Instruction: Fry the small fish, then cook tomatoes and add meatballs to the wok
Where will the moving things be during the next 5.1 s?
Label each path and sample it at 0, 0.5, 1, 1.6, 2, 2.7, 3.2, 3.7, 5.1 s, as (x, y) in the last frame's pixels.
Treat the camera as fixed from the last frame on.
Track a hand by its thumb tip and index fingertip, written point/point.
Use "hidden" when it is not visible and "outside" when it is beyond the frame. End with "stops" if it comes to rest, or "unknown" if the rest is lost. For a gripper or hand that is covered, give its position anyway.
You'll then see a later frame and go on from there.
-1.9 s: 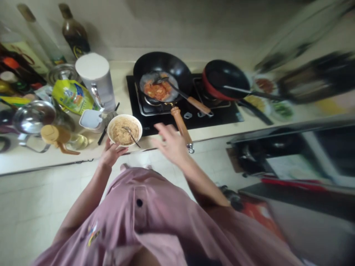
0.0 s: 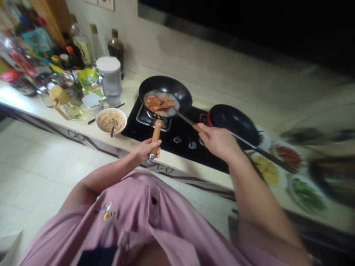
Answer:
spatula with wooden handle: (186, 119) (189, 115) (181, 113) (175, 109) (179, 111) (181, 116) (190, 118) (188, 108) (180, 107)
right hand: (199, 133)/(195, 126) (200, 131)/(197, 124) (192, 125)/(190, 118) (186, 122)/(183, 116) (188, 123)/(186, 117) (194, 130)/(190, 123) (206, 131)/(202, 125) (195, 121)/(193, 115) (188, 118)/(186, 112)

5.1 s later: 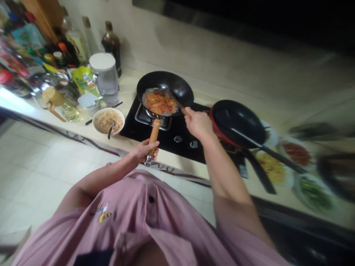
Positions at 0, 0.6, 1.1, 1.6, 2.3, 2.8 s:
spatula with wooden handle: (180, 106) (171, 110) (172, 116) (175, 116) (177, 122) (177, 122)
right hand: (188, 117)/(186, 111) (179, 124)/(178, 116) (181, 133)/(180, 124) (183, 130)/(182, 125) (178, 141)/(181, 137) unknown

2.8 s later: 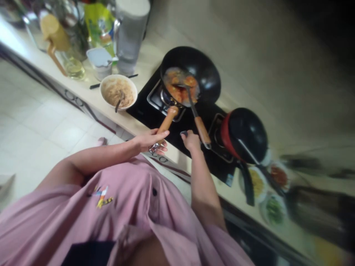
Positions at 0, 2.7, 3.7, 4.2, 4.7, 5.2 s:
black wok with wooden handle: (190, 77) (175, 81) (187, 70) (189, 72) hidden hidden
left hand: (171, 130)/(166, 134) (175, 141)/(172, 139) (169, 128)/(164, 133) (127, 124)/(125, 139) (0, 122)/(0, 132) outside

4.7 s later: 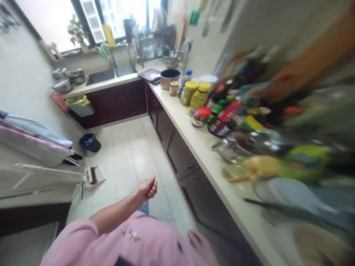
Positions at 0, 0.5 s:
left hand: (158, 175)/(155, 185) (121, 144)/(121, 143)

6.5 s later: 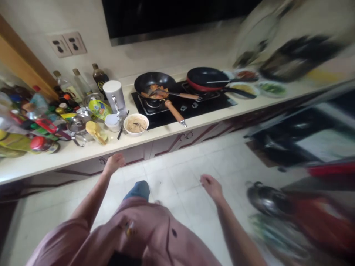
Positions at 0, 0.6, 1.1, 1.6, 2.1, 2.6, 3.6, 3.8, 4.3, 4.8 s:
white bowl of minced meat: (136, 124) (136, 129) (134, 130) (139, 128) (143, 123) (147, 122) stops
metal spoon with black handle: (139, 126) (139, 126) (139, 126) (139, 126) (147, 125) (149, 115) (153, 122) (154, 122) (155, 121) (153, 117)
left hand: (125, 159)/(122, 157) (138, 135)/(136, 131) (139, 138)/(135, 133) (143, 136)/(140, 132) (147, 134)/(145, 130) (149, 131)/(144, 127) (152, 129)/(147, 126) stops
right hand: (188, 163)/(189, 161) (184, 111)/(186, 106) (183, 115)/(185, 114) (195, 117)/(200, 122) (152, 130)/(149, 130) (155, 117)/(153, 121) (157, 122)/(156, 126) (161, 122)/(161, 127) (158, 118)/(159, 122) (156, 110)/(157, 112)

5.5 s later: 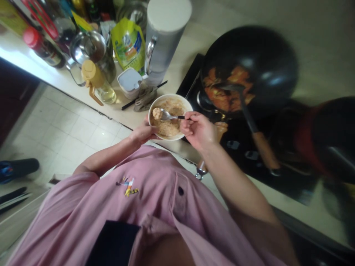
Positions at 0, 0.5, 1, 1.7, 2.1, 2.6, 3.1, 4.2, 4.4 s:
white bowl of minced meat: (170, 117) (172, 112) (170, 110) (158, 113) (158, 110) stops
metal spoon with black handle: (176, 117) (188, 111) (177, 127) (180, 112) (180, 109) (178, 108) (170, 114) hidden hidden
raw meatball: (157, 114) (169, 104) (162, 122) (162, 107) (161, 103) (158, 102) (155, 105) (248, 39) hidden
left hand: (160, 131)/(160, 116) (161, 127)/(162, 114) (159, 127)/(160, 115) (149, 127)/(150, 112) (150, 123)/(149, 111) (164, 110)/(161, 104) (165, 103)/(161, 96) (237, 53)/(243, 53) (240, 48)/(240, 56)
right hand: (189, 117)/(187, 118) (207, 113)/(206, 115) (181, 132)/(177, 137) (195, 112)/(194, 112) (193, 108)/(193, 108) (191, 105)/(190, 108) (171, 126)/(165, 129) unknown

